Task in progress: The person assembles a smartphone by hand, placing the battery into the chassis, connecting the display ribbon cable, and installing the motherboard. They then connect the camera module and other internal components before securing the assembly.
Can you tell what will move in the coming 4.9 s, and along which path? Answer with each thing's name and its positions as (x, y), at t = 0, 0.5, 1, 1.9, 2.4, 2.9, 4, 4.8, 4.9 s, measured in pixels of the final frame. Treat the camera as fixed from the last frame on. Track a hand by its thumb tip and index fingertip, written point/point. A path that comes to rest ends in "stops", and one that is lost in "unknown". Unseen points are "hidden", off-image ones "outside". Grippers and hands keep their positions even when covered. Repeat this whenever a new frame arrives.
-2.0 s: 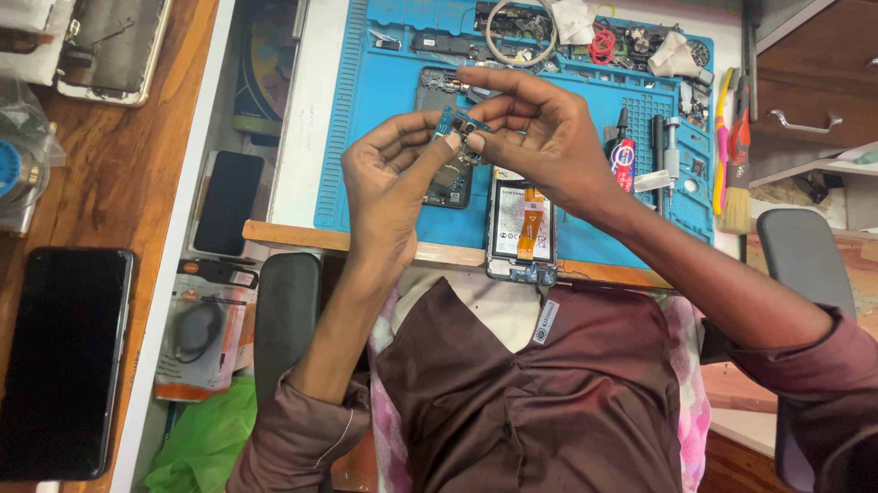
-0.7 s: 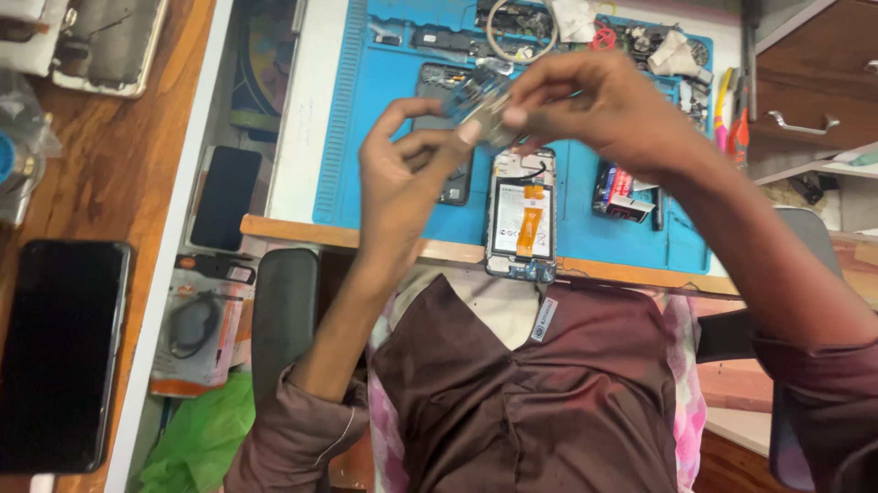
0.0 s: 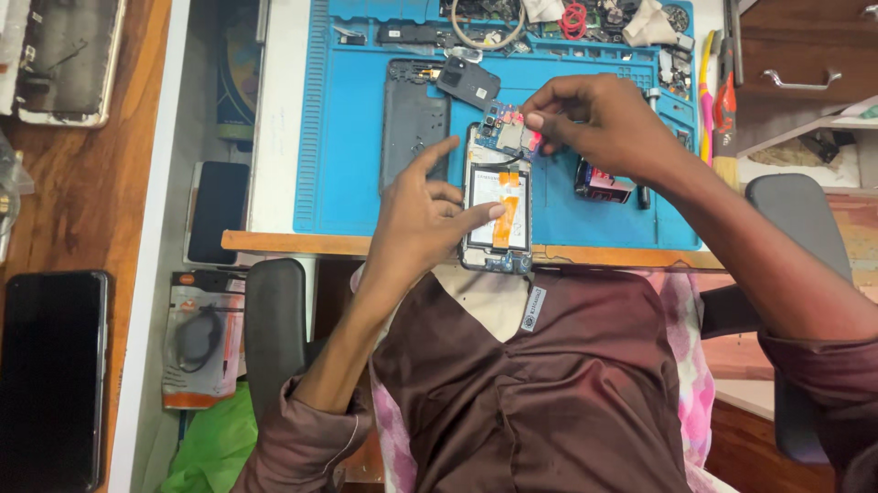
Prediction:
blue phone motherboard: (510, 131) (526, 88) (528, 90) (534, 87) (521, 105) (516, 104) (507, 109) (501, 147) (503, 151)
open smartphone chassis with battery: (499, 199) (502, 168) (508, 169) (509, 171) (507, 169) (506, 168) (498, 173) (495, 205) (496, 206)
left hand: (498, 213)/(455, 141) (491, 163)/(489, 130) (512, 177)/(512, 116) (509, 178)/(507, 115) (508, 177)/(512, 116) (486, 157)/(506, 114) (455, 138)/(502, 116) (501, 164)/(497, 139) (505, 168)/(498, 131)
right hand: (513, 118)/(512, 116) (555, 69)/(544, 58) (560, 71)/(560, 50) (580, 70)/(578, 59) (563, 88)/(561, 74) (552, 89)/(552, 72) (524, 106)/(515, 75) (524, 132)/(514, 121) (524, 130)/(519, 129)

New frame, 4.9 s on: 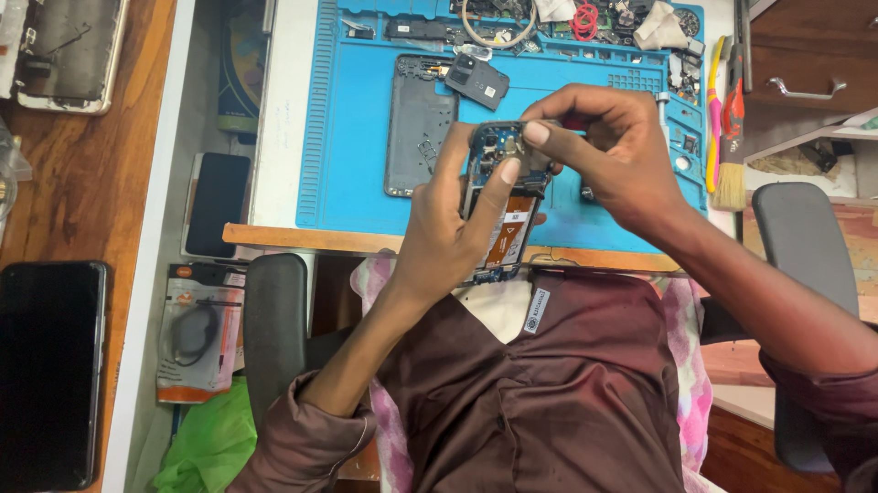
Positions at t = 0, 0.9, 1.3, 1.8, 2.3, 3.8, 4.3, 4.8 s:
blue phone motherboard: (510, 151) (470, 133) (470, 137) (471, 138) (469, 137) (463, 138) (453, 143) (435, 131)
open smartphone chassis with battery: (502, 207) (476, 198) (477, 198) (477, 200) (475, 199) (468, 200) (458, 204) (448, 199)
left hand: (512, 168)/(507, 131) (469, 147)/(465, 112) (475, 156)/(458, 119) (475, 156)/(464, 121) (474, 150)/(463, 113) (489, 150)/(450, 102) (490, 161)/(458, 118) (448, 142)/(433, 111)
right hand: (532, 130)/(526, 129) (534, 162)/(504, 93) (520, 168)/(504, 92) (530, 172)/(509, 90) (522, 171)/(506, 94) (513, 163)/(497, 93) (504, 177)/(487, 96) (509, 201)/(484, 105)

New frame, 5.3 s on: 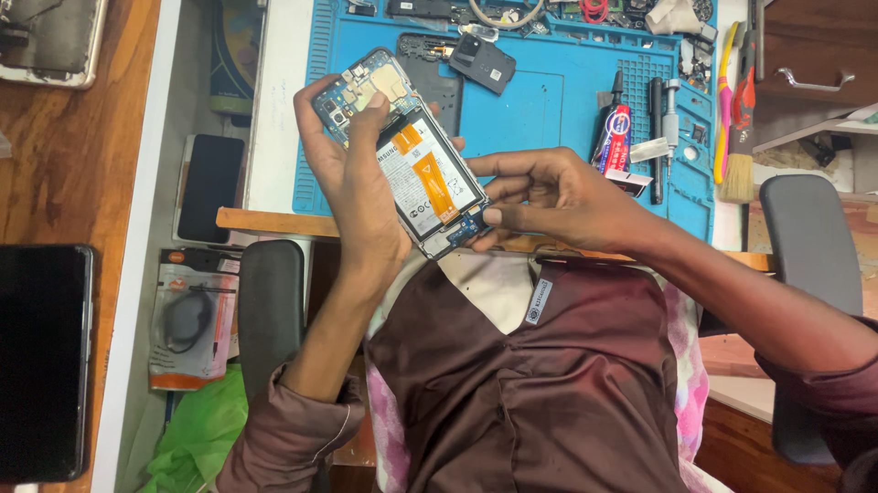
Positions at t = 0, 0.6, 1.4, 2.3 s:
blue phone motherboard: (365, 96) (364, 99) (353, 95) (426, 26)
open smartphone chassis with battery: (403, 156) (401, 156) (395, 154) (442, 92)
left hand: (375, 100)/(346, 76) (380, 101)/(346, 79) (369, 98)/(333, 80) (470, 156)/(367, 47)
right hand: (492, 217)/(457, 173) (466, 217)/(447, 178) (491, 195)/(449, 168) (508, 158)/(472, 120)

